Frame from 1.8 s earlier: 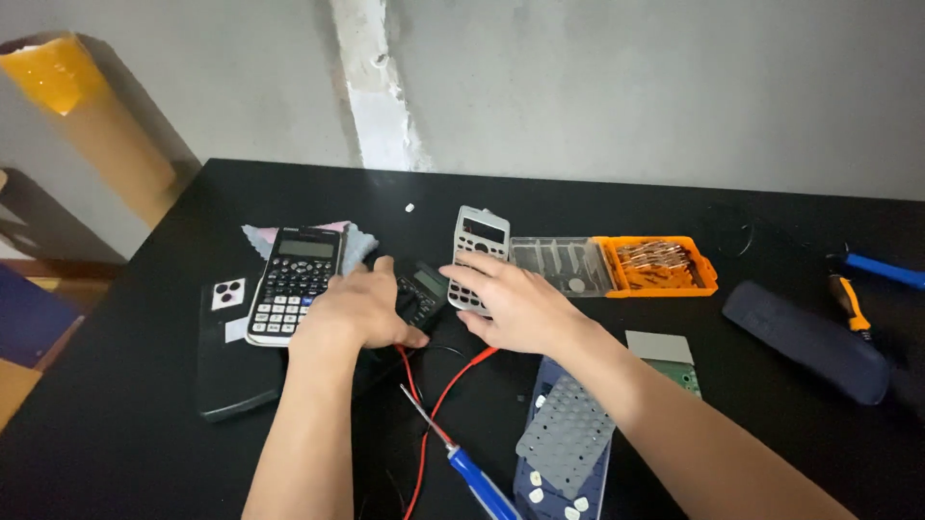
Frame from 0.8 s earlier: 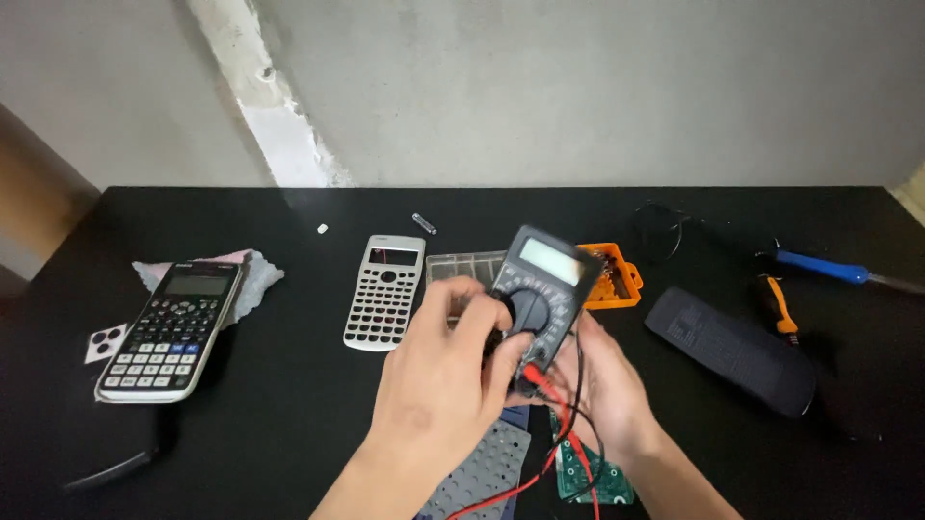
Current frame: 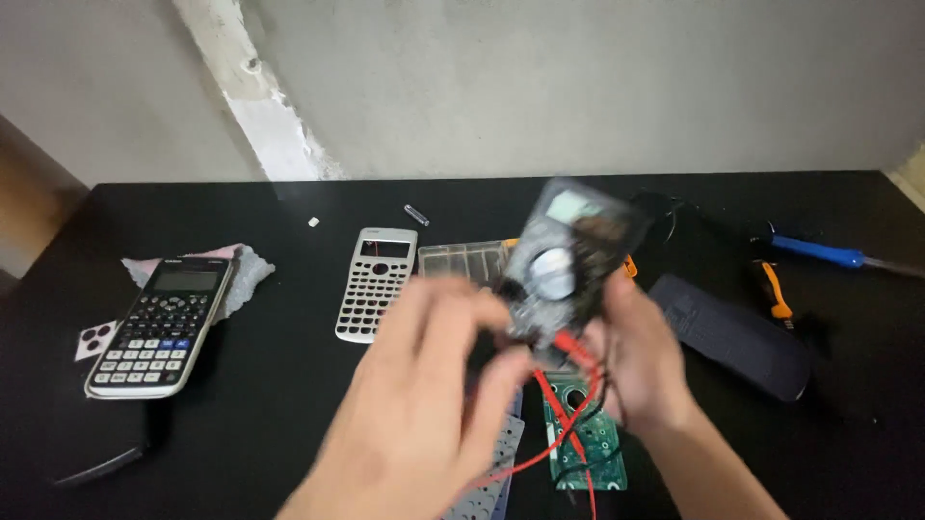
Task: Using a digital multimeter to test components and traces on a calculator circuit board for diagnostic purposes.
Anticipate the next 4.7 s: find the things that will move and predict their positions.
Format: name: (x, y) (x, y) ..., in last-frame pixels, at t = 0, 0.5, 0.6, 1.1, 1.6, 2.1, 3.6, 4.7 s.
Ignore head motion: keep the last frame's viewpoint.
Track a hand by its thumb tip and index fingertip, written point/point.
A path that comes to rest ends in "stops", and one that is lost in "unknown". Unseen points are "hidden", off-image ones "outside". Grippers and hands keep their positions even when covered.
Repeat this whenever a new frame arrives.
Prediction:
black digital multimeter: (561, 269) (657, 259) (675, 267) (721, 314) (734, 376) (567, 502) stops
blue-handled screwdriver: hidden hidden hidden (348, 478) (375, 346) (371, 361) stops
red test probe: (558, 410) (558, 410) (558, 410) (558, 410) (558, 410) hidden (560, 418) (762, 320)
black test probe: hidden hidden hidden hidden hidden hidden (523, 396) (581, 376)
right hand: (610, 267)/(543, 270) (701, 264)/(649, 257) (721, 274)/(686, 261) (770, 315)/(740, 286) (793, 364)/(703, 309) outside (612, 458)/(610, 448) (702, 337)/(704, 320)

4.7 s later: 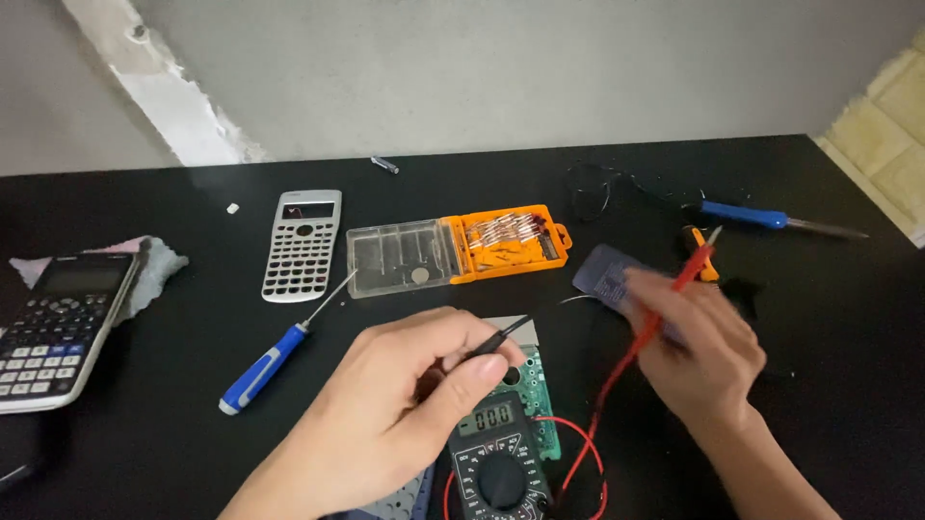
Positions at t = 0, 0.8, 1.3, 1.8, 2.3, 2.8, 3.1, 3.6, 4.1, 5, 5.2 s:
black digital multimeter: (499, 469) (521, 483) (347, 382) (401, 491) (493, 517) (479, 507) stops
red test probe: (682, 280) (635, 293) (876, 230) (756, 290) (625, 356) (589, 351) (577, 366) (573, 373) (575, 381) stops
black test probe: (488, 345) (627, 317) (879, 191) (734, 257) (589, 324) (470, 341) (477, 339) (481, 314) (483, 321) stops
left hand: (502, 361)/(507, 376) outside/(570, 411) (325, 453)/(356, 298) outside/(436, 428) outside/(536, 500) (455, 323)/(469, 312) (475, 343)/(486, 332) (491, 347)/(488, 291) (500, 335)/(486, 309) (499, 347)/(485, 320) (498, 349)/(484, 321)
right hand: (628, 301)/(627, 283) (637, 304)/(624, 332) (880, 246)/(884, 303) unknown

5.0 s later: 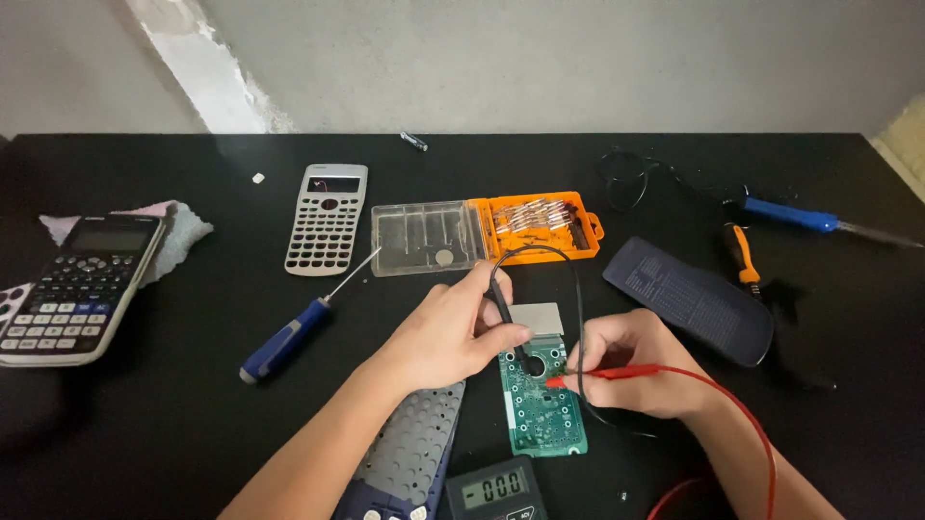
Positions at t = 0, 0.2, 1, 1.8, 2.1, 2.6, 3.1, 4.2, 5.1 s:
black digital multimeter: (496, 495) (496, 495) (496, 495) (496, 495) (496, 495) (496, 495) (496, 495) (528, 472) (495, 461)
red test probe: (601, 376) (601, 375) (600, 376) (605, 377) (606, 378) (610, 377) (623, 319) (547, 412) (610, 334)
black test probe: (504, 312) (504, 311) (503, 317) (505, 329) (506, 328) (505, 328) (456, 263) hidden (503, 283)
green circuit board: (541, 384) (541, 384) (541, 384) (541, 384) (541, 384) (541, 384) (541, 384) (529, 347) (494, 336)
left hand: (523, 335)/(510, 307) (522, 337)/(509, 307) (520, 337)/(504, 310) (529, 352)/(507, 326) (528, 351)/(506, 326) (525, 348)/(505, 326) (473, 268)/(477, 282) (531, 513)/(487, 495) (538, 266)/(534, 356)
right hand: (574, 392)/(582, 385) (573, 393)/(581, 385) (571, 392)/(583, 387) (572, 391)/(589, 387) (572, 391)/(590, 387) (574, 388)/(593, 384) (605, 321)/(574, 330) (526, 419)/(545, 430) (678, 296)/(581, 359)

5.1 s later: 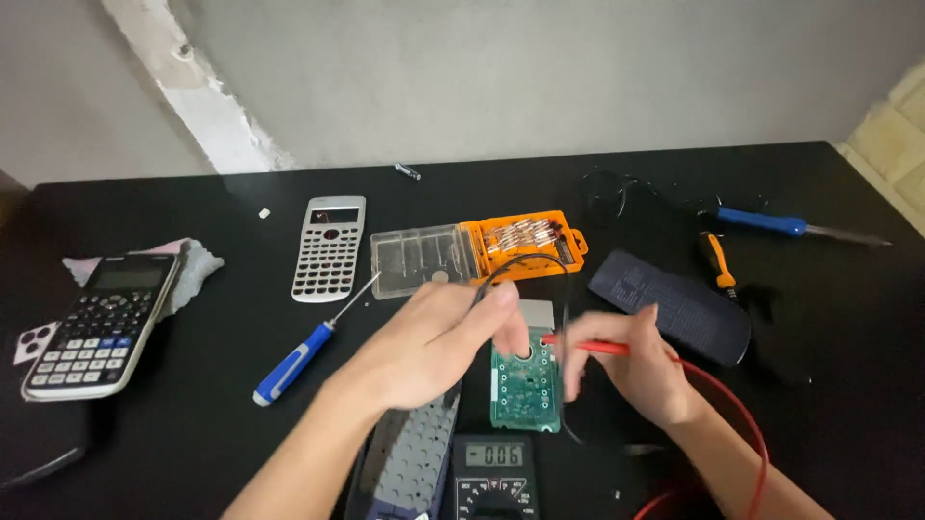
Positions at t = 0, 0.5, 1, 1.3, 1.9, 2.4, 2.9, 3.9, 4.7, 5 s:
red test probe: (593, 345) (582, 357) (543, 330) (543, 332) (545, 358) (553, 339) (550, 332) (550, 327) stops
black test probe: (488, 303) (490, 316) (451, 293) (458, 297) (458, 302) stops
left hand: (518, 287)/(521, 369) (492, 248)/(508, 322) (476, 307)/(478, 300) (484, 319)/(482, 322) (484, 322)/(482, 327) (489, 324)/(486, 328) (488, 325)/(485, 328) (489, 324)/(488, 325) stops
right hand: (650, 307)/(568, 371) (577, 311)/(548, 361) (543, 283)/(517, 348) (535, 283)/(520, 347) (530, 310)/(524, 371) (515, 338)/(530, 357) (518, 335)/(536, 341) (521, 328)/(542, 339) (528, 321)/(545, 330) (526, 321)/(546, 330)

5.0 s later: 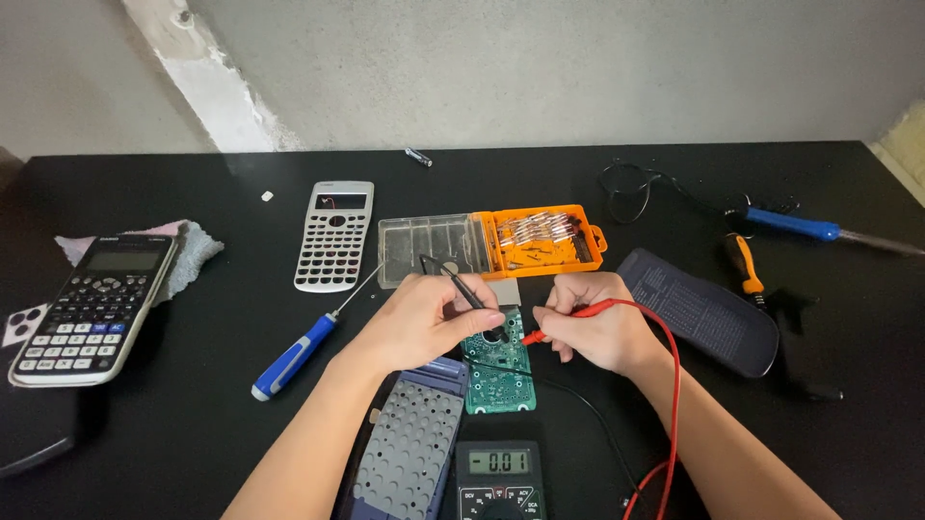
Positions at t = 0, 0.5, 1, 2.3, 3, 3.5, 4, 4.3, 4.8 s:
red test probe: (567, 321) (566, 320) (568, 320) (572, 305) (565, 305) (546, 303) (551, 288) stops
left hand: (501, 316)/(499, 320) (500, 311)/(497, 317) (500, 313)/(497, 317) (494, 306)/(495, 312) (492, 301)/(498, 301) (493, 296)/(496, 296) (498, 297)/(497, 299) (504, 301)/(501, 306) (496, 301)/(499, 307)
right hand: (539, 319)/(560, 331) (538, 320)/(561, 330) (540, 318)/(562, 329) (546, 299)/(565, 315) (544, 302)/(554, 311) (524, 322)/(520, 311) (534, 300)/(520, 304) stops

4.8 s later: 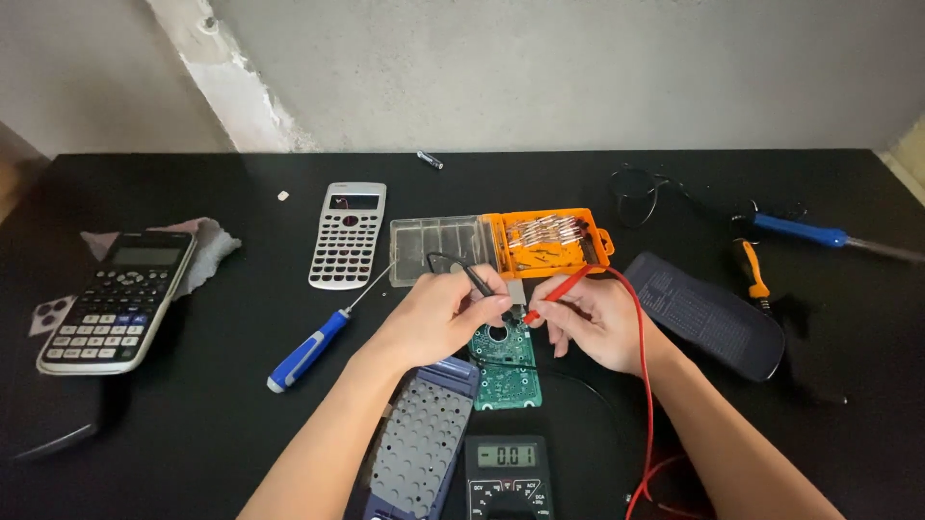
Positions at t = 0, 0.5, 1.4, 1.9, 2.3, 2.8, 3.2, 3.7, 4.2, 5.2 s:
red test probe: (558, 292) (566, 294) (561, 295) (564, 334) (549, 355) (547, 360) (547, 358) (539, 356) (536, 355) (571, 360)
black test probe: (484, 289) (485, 289) (488, 289) (491, 291) (460, 332) (469, 345) (466, 345) (443, 337) (448, 340) (481, 351)
blue calculator case with gray keypad membrane: (423, 439) (423, 439) (423, 439) (423, 439) (423, 439) (423, 439) (423, 439) (384, 470) (377, 463) (384, 459)
left hand: (507, 301)/(510, 307) (505, 300)/(510, 304) (511, 303)/(511, 309) (519, 304)/(519, 309) (493, 351)/(486, 361) (497, 362)/(495, 360) (495, 354)/(492, 361) (467, 342)/(465, 356) (476, 354)/(472, 358) (512, 370)/(512, 370)
right hand: (543, 304)/(529, 307) (546, 304)/(532, 315) (547, 302)/(536, 318) (542, 338)/(537, 352) (523, 368)/(521, 382) (522, 379)/(526, 373) (522, 374)/(525, 369) (511, 373)/(516, 368) (510, 372)/(514, 370) (544, 372)/(554, 372)

